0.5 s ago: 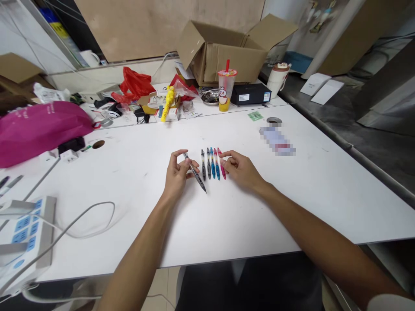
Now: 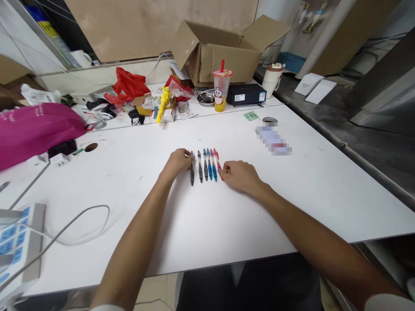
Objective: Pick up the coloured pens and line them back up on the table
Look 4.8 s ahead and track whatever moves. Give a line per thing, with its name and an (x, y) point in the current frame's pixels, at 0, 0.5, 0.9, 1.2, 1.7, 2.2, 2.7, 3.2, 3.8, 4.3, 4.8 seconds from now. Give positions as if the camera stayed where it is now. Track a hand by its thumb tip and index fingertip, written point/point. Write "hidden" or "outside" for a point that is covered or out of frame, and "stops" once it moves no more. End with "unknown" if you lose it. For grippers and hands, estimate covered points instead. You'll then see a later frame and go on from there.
pink pen: (218, 162) (221, 160) (206, 153) (199, 164) (197, 164) (196, 165) (195, 165) (181, 164) (182, 161) (179, 161) (172, 160)
pink pen grip section: (220, 169) (223, 165) (214, 160) (209, 169) (210, 166) (209, 166) (210, 164) (225, 152) (225, 160) (229, 158) (234, 156)
red ink refill: hidden hidden hidden hidden hidden hidden hidden (199, 159) (205, 161) (203, 160) (207, 158)
right hand: (221, 171)/(228, 177) (223, 170)/(229, 176) (215, 163)/(219, 167) (212, 168)/(216, 183) (214, 166)/(214, 167) (214, 167)/(213, 160) (217, 167)/(215, 167) (230, 148)/(234, 150) (216, 159)/(219, 168) (218, 159)/(219, 163) (221, 157)/(223, 161)

